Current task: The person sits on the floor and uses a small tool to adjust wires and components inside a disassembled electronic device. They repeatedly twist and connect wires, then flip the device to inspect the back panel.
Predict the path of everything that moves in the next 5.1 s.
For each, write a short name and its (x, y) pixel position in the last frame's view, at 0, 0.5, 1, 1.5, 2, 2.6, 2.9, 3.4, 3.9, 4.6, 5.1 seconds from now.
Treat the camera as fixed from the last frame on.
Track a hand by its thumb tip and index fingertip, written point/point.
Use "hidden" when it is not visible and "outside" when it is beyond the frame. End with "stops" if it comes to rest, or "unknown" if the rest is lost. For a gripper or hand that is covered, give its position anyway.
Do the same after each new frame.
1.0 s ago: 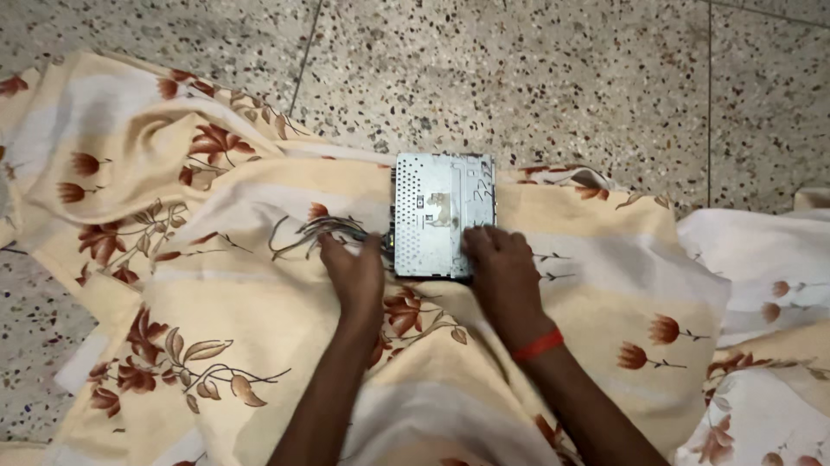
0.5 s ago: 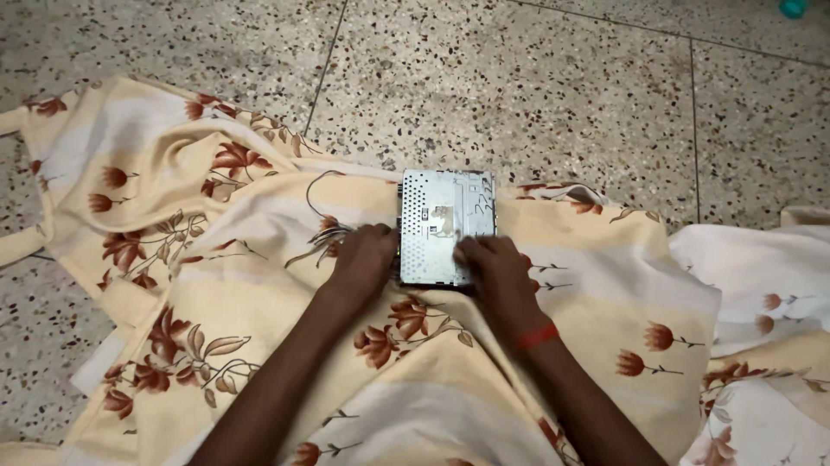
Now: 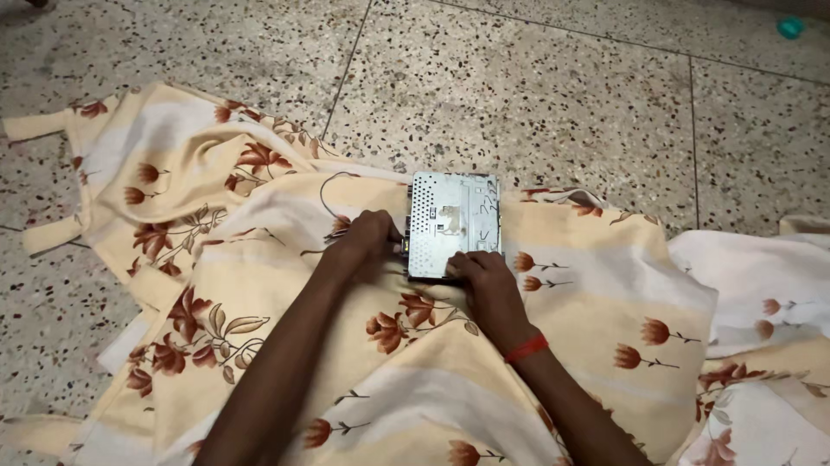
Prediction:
small brown scrubbing pad: hidden (435, 243) (432, 229) (419, 260) (422, 180) (440, 244) (434, 171) hidden hidden hidden hidden
left hand: (394, 241)/(397, 237) (392, 242)/(395, 237) (403, 252)/(401, 246) (402, 256)/(401, 252) (405, 256)/(405, 256) (403, 264)/(403, 247) (402, 259)/(404, 256) (404, 265)/(403, 251) (414, 273)/(401, 250) (413, 267)/(396, 261) (407, 280)/(402, 257)
right hand: (460, 279)/(453, 260) (441, 246)/(435, 234) (431, 230)/(431, 222) (428, 268)/(418, 253) (424, 177)/(423, 170) (452, 245)/(438, 237) (439, 171)/(434, 164) (468, 275)/(455, 259) (453, 207)/(440, 198) (430, 203)/(415, 187) (445, 206)/(426, 197)

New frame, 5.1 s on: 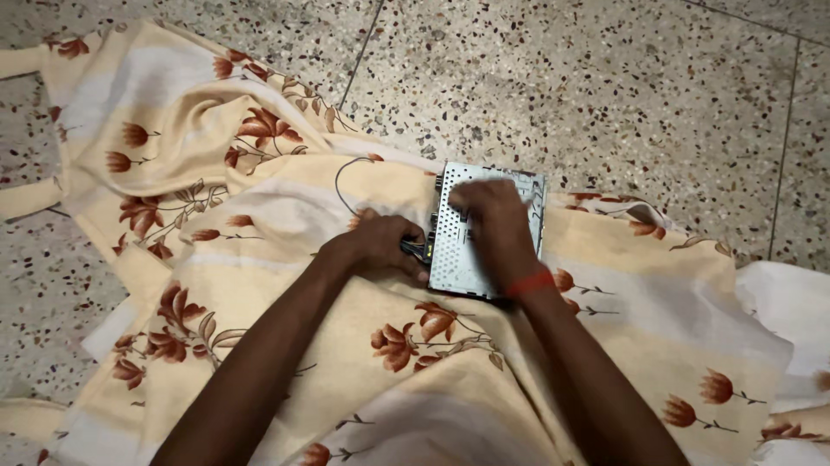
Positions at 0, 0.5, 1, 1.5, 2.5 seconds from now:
left hand: (420, 284)/(416, 256) (422, 272)/(421, 244) (418, 266)/(421, 247) (421, 265)/(424, 244) (433, 270)/(420, 253)
right hand: (473, 210)/(453, 198) (440, 304)/(436, 280) (456, 233)/(449, 222) (458, 249)/(452, 231) (461, 183)/(449, 167)

